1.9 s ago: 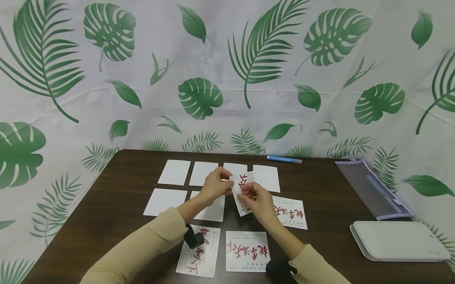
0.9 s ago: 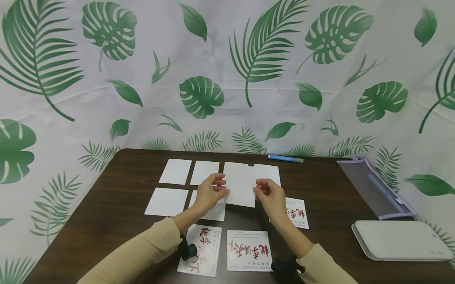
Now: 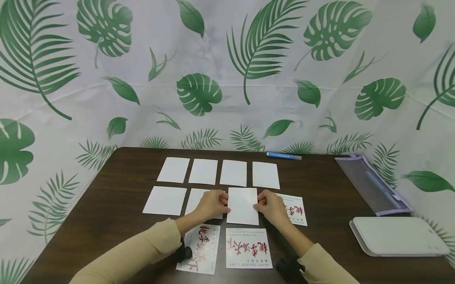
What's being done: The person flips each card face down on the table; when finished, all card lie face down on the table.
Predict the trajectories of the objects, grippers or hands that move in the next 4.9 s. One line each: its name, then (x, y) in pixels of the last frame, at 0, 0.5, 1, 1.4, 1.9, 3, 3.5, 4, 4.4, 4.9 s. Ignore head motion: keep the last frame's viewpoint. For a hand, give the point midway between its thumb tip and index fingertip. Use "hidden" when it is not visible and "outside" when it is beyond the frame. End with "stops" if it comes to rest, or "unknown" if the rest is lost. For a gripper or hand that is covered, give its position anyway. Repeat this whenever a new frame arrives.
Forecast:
white card with red calligraphy: (289, 209) (289, 209) (289, 209) (289, 209) (289, 209) (284, 204) (281, 186) (274, 176) (273, 178) (278, 187)
left hand: (231, 204) (231, 206) (244, 197) (268, 198) (272, 201) (271, 190) (268, 179) (275, 173) (259, 175) (261, 189)
right hand: (258, 204) (259, 206) (275, 193) (301, 198) (303, 199) (302, 190) (277, 192) (284, 188) (293, 185) (298, 191)

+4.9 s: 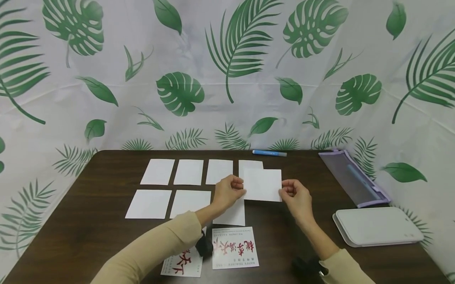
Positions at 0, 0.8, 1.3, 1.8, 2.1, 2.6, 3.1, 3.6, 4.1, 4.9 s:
white card with red calligraphy: (262, 185) (268, 203) stops
white card with red calligraphy: (185, 252) (185, 252) (185, 252) (185, 252) (185, 252) (183, 250) (185, 244) (190, 218) (197, 211) (192, 214)
left hand: (246, 187) (251, 204) (252, 206) (211, 211) (182, 226) (176, 232) (178, 224) (183, 204) (191, 200) (182, 207)
right hand: (283, 188) (286, 205) (285, 206) (241, 208) (215, 221) (203, 230) (204, 222) (205, 203) (193, 217) (211, 211)

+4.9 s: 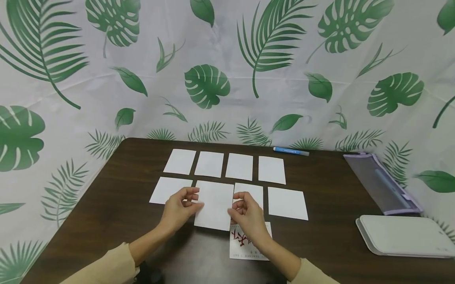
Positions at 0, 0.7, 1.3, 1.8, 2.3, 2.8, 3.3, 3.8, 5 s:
white card with red calligraphy: (214, 205) (201, 233) stops
white card with red calligraphy: (252, 240) (252, 240) (252, 240) (252, 240) (253, 241) (253, 229) (252, 213) (244, 205) (250, 239)
left hand: (204, 198) (190, 225) (194, 221) (235, 226) (237, 228) (237, 217) (239, 206) (235, 196) (233, 233)
right hand: (232, 205) (221, 230) (231, 224) (267, 226) (271, 227) (273, 213) (244, 221) (261, 207) (273, 237)

